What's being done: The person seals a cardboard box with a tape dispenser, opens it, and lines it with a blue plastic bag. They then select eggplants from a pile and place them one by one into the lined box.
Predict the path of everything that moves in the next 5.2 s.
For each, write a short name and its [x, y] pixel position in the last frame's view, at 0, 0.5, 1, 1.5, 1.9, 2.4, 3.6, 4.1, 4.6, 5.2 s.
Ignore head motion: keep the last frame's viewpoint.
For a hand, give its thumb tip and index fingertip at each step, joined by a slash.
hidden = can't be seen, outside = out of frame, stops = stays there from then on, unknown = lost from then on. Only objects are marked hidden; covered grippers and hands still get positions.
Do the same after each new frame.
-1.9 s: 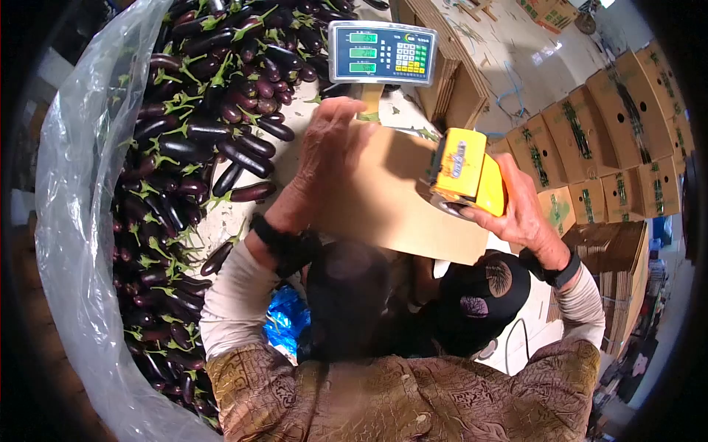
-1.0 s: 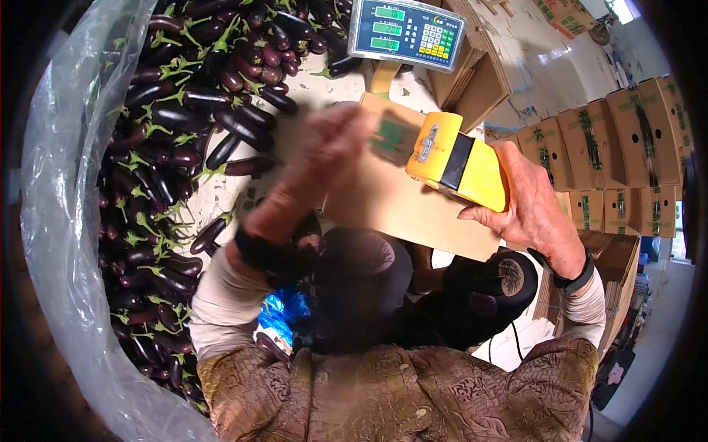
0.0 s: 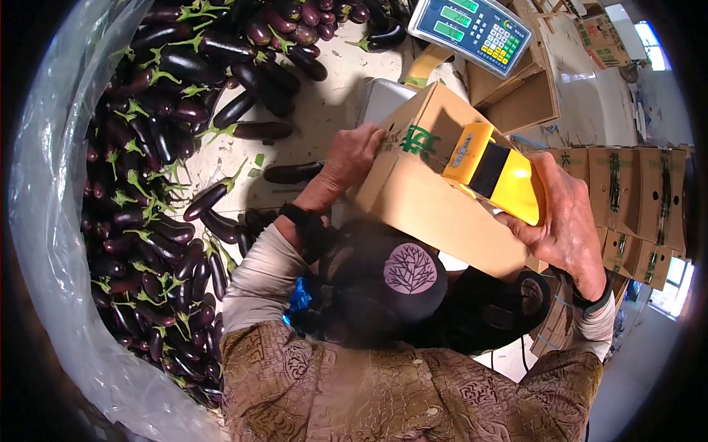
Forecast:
yellow tape dispenser: [493, 173] [493, 174] [499, 174] [566, 241] [554, 253] [524, 236] [515, 227] [485, 249] hidden hidden
cardboard box: [437, 186] [438, 183] [446, 197] [462, 187] [477, 197] [490, 202] [494, 204] [486, 197] [454, 181] [442, 180]
left hand: [379, 130]/[375, 133] [374, 122]/[374, 111] [464, 103]/[450, 71] [430, 113]/[444, 95] [449, 106]/[444, 69] [469, 107]/[449, 69] [473, 107]/[448, 73] [455, 101]/[441, 69] [433, 92]/[416, 95] [439, 111]/[432, 96]
right hand: [506, 216]/[530, 171] [503, 217]/[524, 173] [512, 215]/[534, 172] [565, 267]/[581, 242] [551, 274]/[566, 250] [511, 251]/[529, 228] [517, 246]/[520, 220] [481, 256]/[488, 237] [564, 183]/[533, 164] [499, 191]/[475, 191]

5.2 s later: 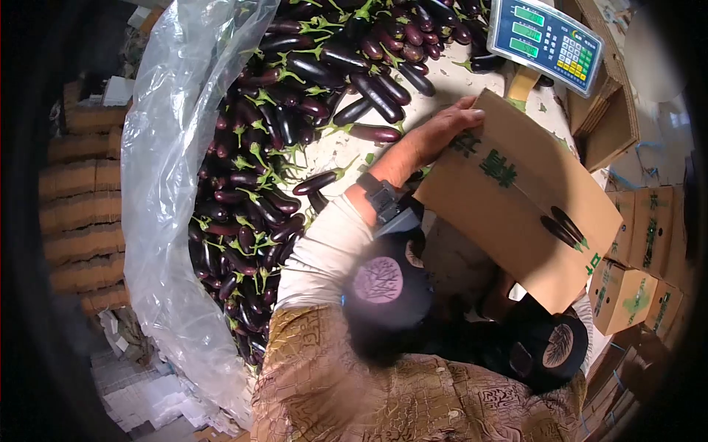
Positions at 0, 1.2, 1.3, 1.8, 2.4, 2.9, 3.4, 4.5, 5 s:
cardboard box: [520, 199] [524, 224] [531, 220] [520, 215] [512, 210] [511, 218] [512, 216] [566, 301] [566, 301]
blue plastic bag: [344, 266] [344, 266] [344, 266] [344, 266] [344, 266] [344, 266] [355, 268] [411, 318] [583, 325]
left hand: [483, 113]/[492, 104] [511, 162]/[486, 121] [521, 161]/[487, 113] [464, 150]/[475, 139] [481, 183]/[460, 150] [478, 196]/[478, 169] [349, 271]/[336, 264] [417, 237]/[440, 205] [439, 141]/[445, 134]
right hand: [577, 222]/[555, 220] [506, 276]/[532, 230] [575, 208]/[625, 155] [594, 225]/[583, 217] [552, 222]/[574, 217] [546, 226]/[547, 222] [550, 226]/[552, 219] [499, 268]/[501, 231] unknown

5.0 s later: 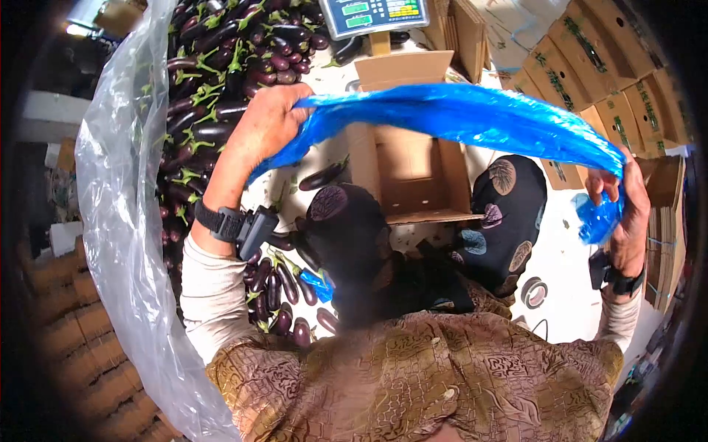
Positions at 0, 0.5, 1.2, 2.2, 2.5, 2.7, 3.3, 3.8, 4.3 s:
blue plastic bag: [454, 116] [529, 119] [493, 182] [469, 170] [446, 166] [443, 183] [451, 187] [428, 236] [415, 267]
left hand: [306, 108]/[309, 103] [402, 108]/[413, 71] [475, 150]/[484, 134] [440, 147]/[435, 115] [445, 150]/[444, 132] [442, 161]/[442, 145] [295, 160]/[293, 140] [255, 201]/[254, 185] [267, 185]/[270, 159]
right hand: [635, 165]/[606, 148] [620, 133]/[589, 173] [517, 113]/[478, 127] [491, 157]/[494, 167] [463, 181]/[470, 177] [472, 188]/[462, 166] [592, 146]/[585, 144] [606, 201]/[601, 203] [420, 191]/[414, 145]

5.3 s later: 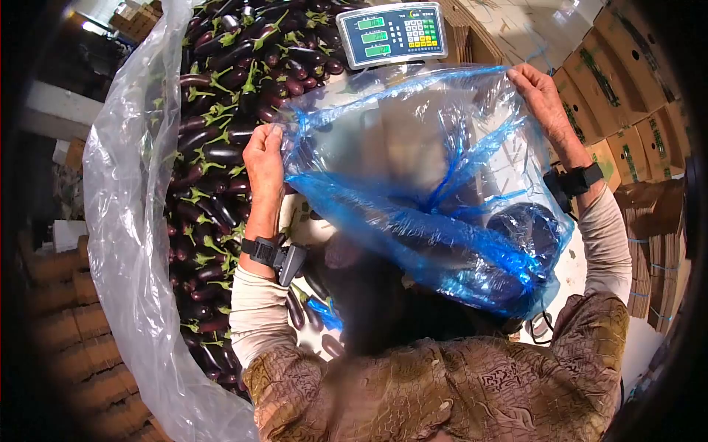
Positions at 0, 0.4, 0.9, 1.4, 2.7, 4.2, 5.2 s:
blue plastic bag: [426, 188] [431, 165] [444, 200] [450, 207] [463, 204] [424, 218] [418, 203]
left hand: [278, 126]/[284, 127] [296, 103]/[299, 106] [331, 183]/[330, 182] [296, 207]/[297, 197] [453, 239]/[448, 220] [409, 353]/[413, 339] [337, 222]/[338, 218]
right hand: [508, 74]/[514, 88] [495, 60]/[496, 73] [504, 162]/[503, 157] [487, 330]/[486, 288] [538, 227]/[519, 244] [510, 287]/[510, 273] [446, 282]/[448, 289]

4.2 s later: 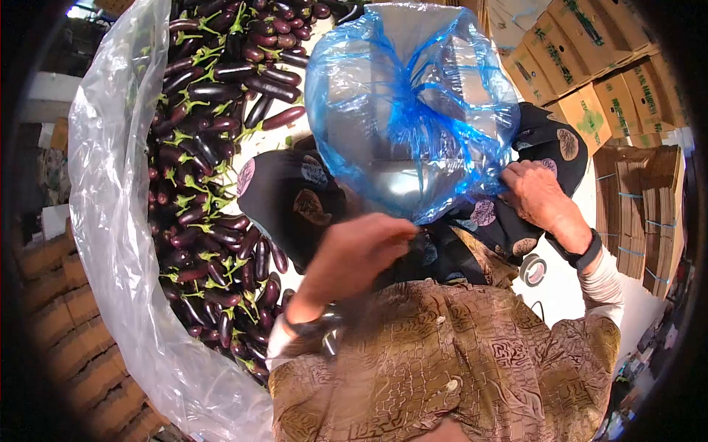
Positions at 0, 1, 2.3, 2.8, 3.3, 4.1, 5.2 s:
blue plastic bag: [412, 113] [404, 115] [400, 94] [410, 108] [408, 97] [406, 84] [416, 110]
left hand: [404, 246]/[408, 229] [320, 136]/[322, 136] [334, 144]/[341, 142] [321, 151]/[326, 150] [380, 97]/[391, 70] [405, 104]/[418, 93] [262, 228]/[262, 225]
right hand: [508, 197]/[507, 181] [439, 185]/[441, 198] [451, 139]/[451, 122] [393, 125]/[387, 120] [415, 123]/[413, 120] [477, 102]/[449, 87] [403, 98]/[402, 102]

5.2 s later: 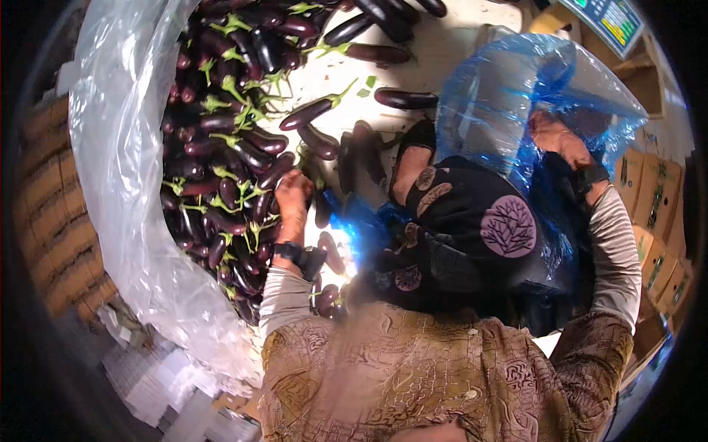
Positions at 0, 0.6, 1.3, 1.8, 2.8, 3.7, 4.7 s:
large dark purple eggplant: [384, 17] [384, 17] [392, 15] [358, 29] hidden hidden [557, 139]
left hand: [302, 175]/[302, 170] [341, 127]/[341, 123] [397, 15]/[381, 19] [327, 40]/[365, 28] unknown
right hand: [530, 133]/[525, 132] [520, 132]/[517, 127] [612, 214]/[613, 193] [589, 184]/[586, 157] unknown

